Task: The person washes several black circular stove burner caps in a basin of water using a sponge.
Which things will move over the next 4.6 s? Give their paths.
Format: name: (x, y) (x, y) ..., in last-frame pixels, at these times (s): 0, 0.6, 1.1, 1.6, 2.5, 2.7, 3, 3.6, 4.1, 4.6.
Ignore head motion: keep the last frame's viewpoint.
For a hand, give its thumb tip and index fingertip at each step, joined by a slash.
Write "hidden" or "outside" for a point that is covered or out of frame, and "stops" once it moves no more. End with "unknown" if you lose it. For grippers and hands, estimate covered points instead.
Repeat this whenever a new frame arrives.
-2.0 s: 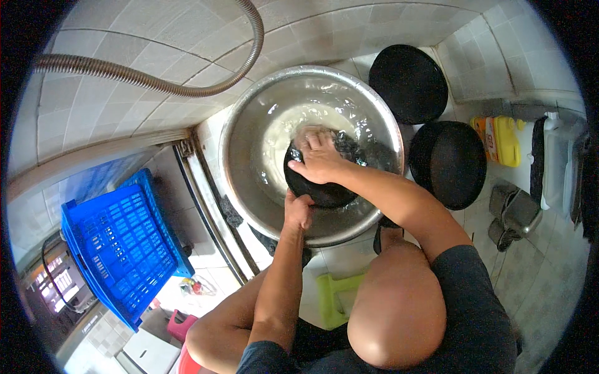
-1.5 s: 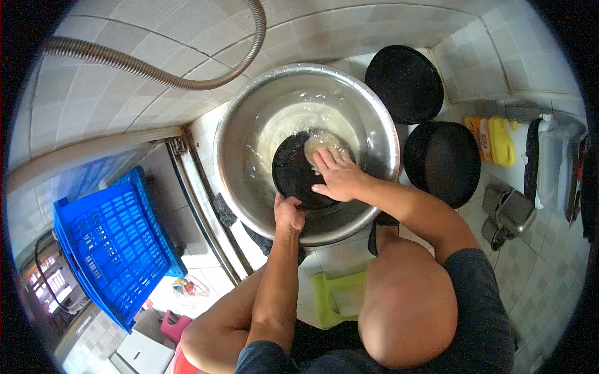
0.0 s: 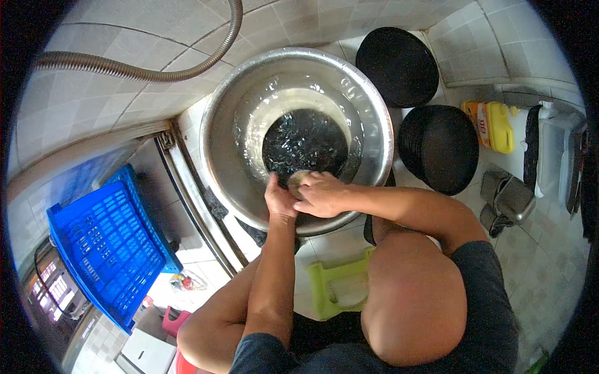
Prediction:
black round burner cap: (305, 150) (313, 150) (302, 144) (304, 144) (291, 151) (294, 151) (296, 151) (302, 144) (299, 147) (306, 142)
round yellowish sponge: (301, 183) (281, 135) (341, 131) (349, 140) (332, 131) (314, 156) (294, 125) (301, 170) (316, 107) (270, 154)
left hand: (272, 175)/(288, 164) (287, 180)/(298, 168) (280, 172)/(287, 168) (295, 165)/(281, 168) (282, 171)/(278, 168) (282, 170)/(278, 170) (284, 168)/(282, 172) (267, 172)/(289, 162) (280, 167)/(287, 164) (253, 176)/(278, 158)
right hand: (299, 206)/(304, 187) (279, 169)/(279, 149) (337, 147)/(333, 136) (334, 141)/(336, 140) (327, 136)/(327, 124) (309, 179)/(302, 156) (287, 159)/(281, 129) (302, 210)/(291, 182) (291, 132)/(303, 99) (264, 188)/(270, 172)

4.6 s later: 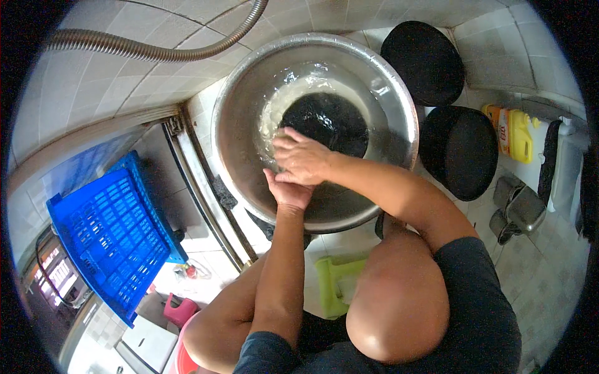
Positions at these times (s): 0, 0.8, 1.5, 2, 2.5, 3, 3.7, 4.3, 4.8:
black round burner cap: (324, 133) (304, 130) (312, 137) (306, 135) (309, 139) (302, 132) (280, 173) (298, 262) (286, 252)
round yellowish sponge: (285, 143) (353, 133) (329, 136) (340, 142) (288, 109) (329, 167) (317, 154) stops
left hand: (266, 166)/(294, 148) (300, 167)/(310, 160) (284, 159)/(295, 151) (279, 161)/(291, 152) (303, 165)/(302, 166) (293, 158)/(288, 160) (253, 190)/(244, 161) (273, 285)/(260, 254) (246, 276)/(205, 227)
right hand: (278, 180)/(284, 163) (337, 124)/(347, 122) (314, 174)/(323, 137) (320, 182)/(333, 142) (292, 141)/(281, 117) (329, 187)/(334, 163) (384, 160)/(378, 117) (348, 225)/(305, 32) (320, 241)/(357, 153)

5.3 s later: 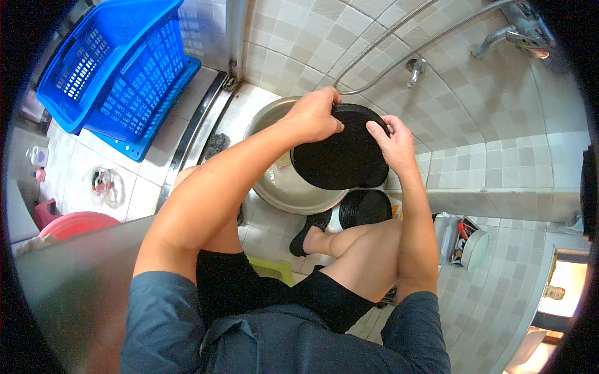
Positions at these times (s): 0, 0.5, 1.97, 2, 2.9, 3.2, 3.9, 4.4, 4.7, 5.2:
black round burner cap: (341, 148) (341, 155) (340, 158) (341, 157) (395, 194) (379, 211) (373, 215) stops
left hand: (339, 127)/(336, 105) (340, 130)/(334, 107) (330, 139)/(331, 121) (329, 139)/(331, 121) (313, 119)/(300, 107) (307, 123)/(296, 109) (295, 127)/(287, 113) (295, 130)/(287, 117) (299, 135)/(293, 121) (297, 139)/(293, 128)
right hand: (369, 125)/(375, 122) (369, 128)/(378, 130) (361, 142)/(370, 145) (360, 144)/(370, 146) (404, 198)/(412, 197) (384, 219)/(387, 219) (349, 224)/(351, 222) (349, 224)/(349, 224) (363, 198)/(363, 199) (353, 178)/(353, 178)

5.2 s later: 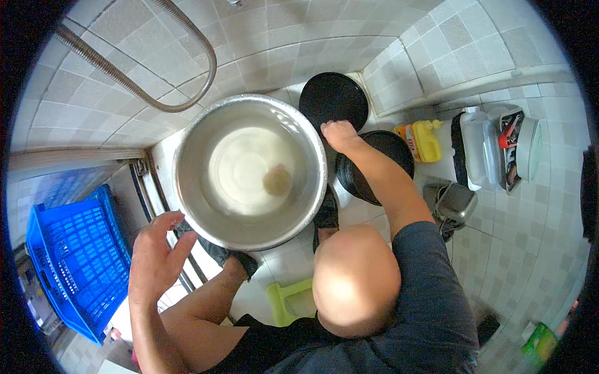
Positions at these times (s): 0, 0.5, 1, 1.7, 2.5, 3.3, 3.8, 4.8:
round yellowish sponge: (277, 180) (277, 180) (277, 180) (277, 180) (277, 180) (238, 202) (264, 171) (255, 166)
black round burner cap: (334, 102) (336, 103) (339, 95) (353, 87) (241, 161) (255, 158) stops
left hand: (190, 237)/(180, 220) (191, 239)/(181, 221) (194, 237)/(183, 220) (199, 234)/(188, 219) (183, 240)/(171, 235) (181, 249)/(169, 237) (178, 249)/(166, 243) (209, 256)/(206, 247)
right hand: (329, 134)/(329, 132) (337, 134)/(336, 130) (346, 110)/(351, 105) (358, 85)/(356, 84) (253, 183)/(254, 174) (249, 216)/(248, 213) (273, 164)/(274, 161) (253, 177)/(251, 166)

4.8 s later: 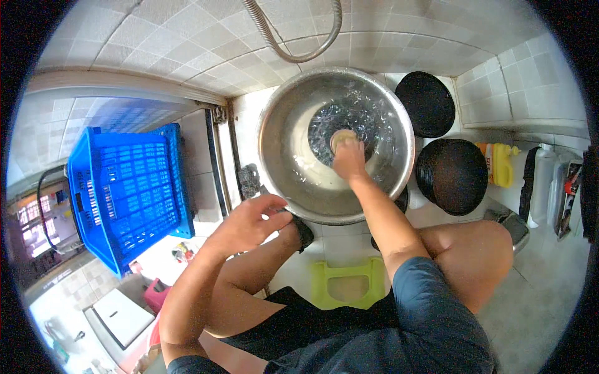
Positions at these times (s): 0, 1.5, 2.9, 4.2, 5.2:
round yellowish sponge: (343, 141) (334, 141) (342, 111) (343, 113) (334, 132)
left hand: (285, 216)/(280, 206) (316, 155)/(328, 161) (329, 165)/(321, 159) (333, 166)/(325, 163) (322, 164)/(323, 162)
right hand: (336, 151)/(336, 140) (326, 156)/(325, 143) (327, 123)/(328, 112) (328, 135)/(324, 116) (318, 148)/(323, 137)

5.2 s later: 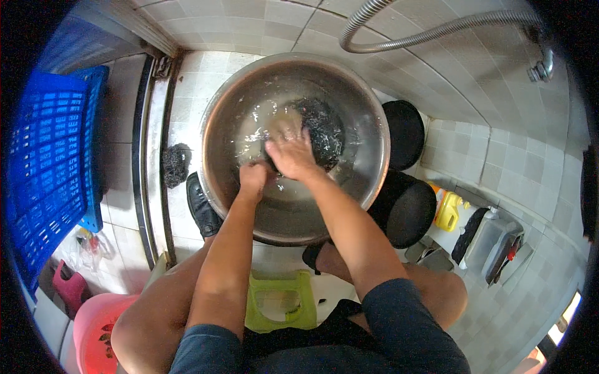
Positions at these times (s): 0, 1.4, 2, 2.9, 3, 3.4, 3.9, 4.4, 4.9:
round yellowish sponge: (285, 126) (308, 171) (334, 165) (289, 165) (295, 146) (271, 138) (325, 161) (270, 169) (326, 157)
black round burner cap: (304, 138) (285, 140) (305, 154) (292, 154) (285, 155) (290, 152) stops
left hand: (267, 164)/(268, 161) (279, 182)/(278, 181) (309, 175)/(304, 169) (247, 156)/(255, 159) (241, 158)/(249, 159) (248, 157)/(262, 154) (266, 155)/(267, 159) (234, 154)/(250, 151) (259, 154)/(262, 158)
right hand: (270, 146)/(277, 132) (308, 164)/(302, 176) (349, 156)/(340, 152) (270, 186)/(280, 161) (269, 170)/(281, 143) (258, 162)/(265, 135) (296, 170)/(326, 153) (243, 190)/(256, 169) (295, 157)/(327, 152)

